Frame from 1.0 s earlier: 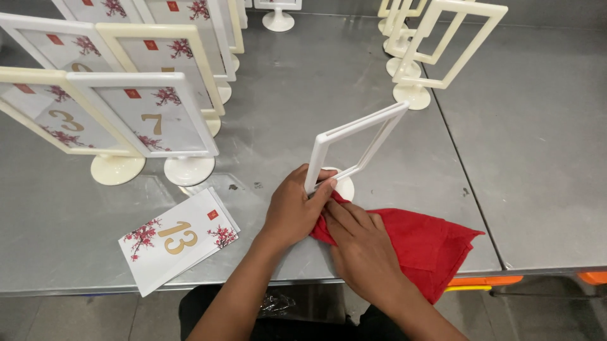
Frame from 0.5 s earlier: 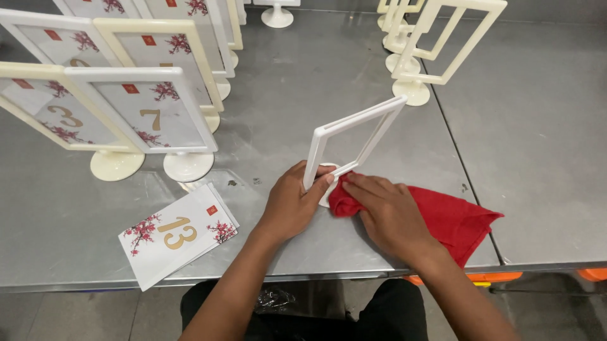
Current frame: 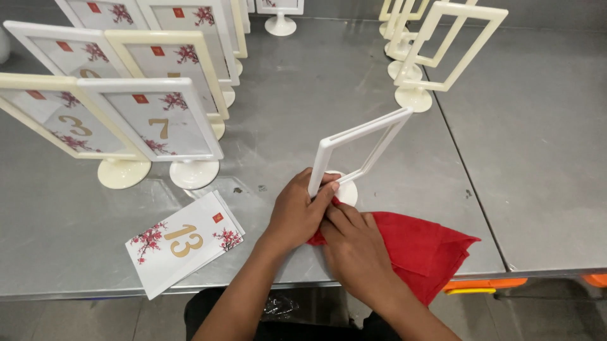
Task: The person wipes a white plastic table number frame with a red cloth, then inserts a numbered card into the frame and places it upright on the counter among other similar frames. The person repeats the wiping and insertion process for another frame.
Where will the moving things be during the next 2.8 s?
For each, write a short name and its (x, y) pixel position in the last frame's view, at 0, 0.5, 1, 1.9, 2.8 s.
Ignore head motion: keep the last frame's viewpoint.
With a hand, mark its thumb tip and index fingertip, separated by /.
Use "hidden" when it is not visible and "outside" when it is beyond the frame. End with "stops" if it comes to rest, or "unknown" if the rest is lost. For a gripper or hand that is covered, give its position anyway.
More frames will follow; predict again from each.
red cloth: (417, 249) (442, 239) (439, 222) (410, 244) (448, 232)
right hand: (332, 234)/(322, 228) (362, 231)/(341, 210) (360, 201)/(341, 182) (318, 227)/(304, 218) (369, 206)/(353, 177)

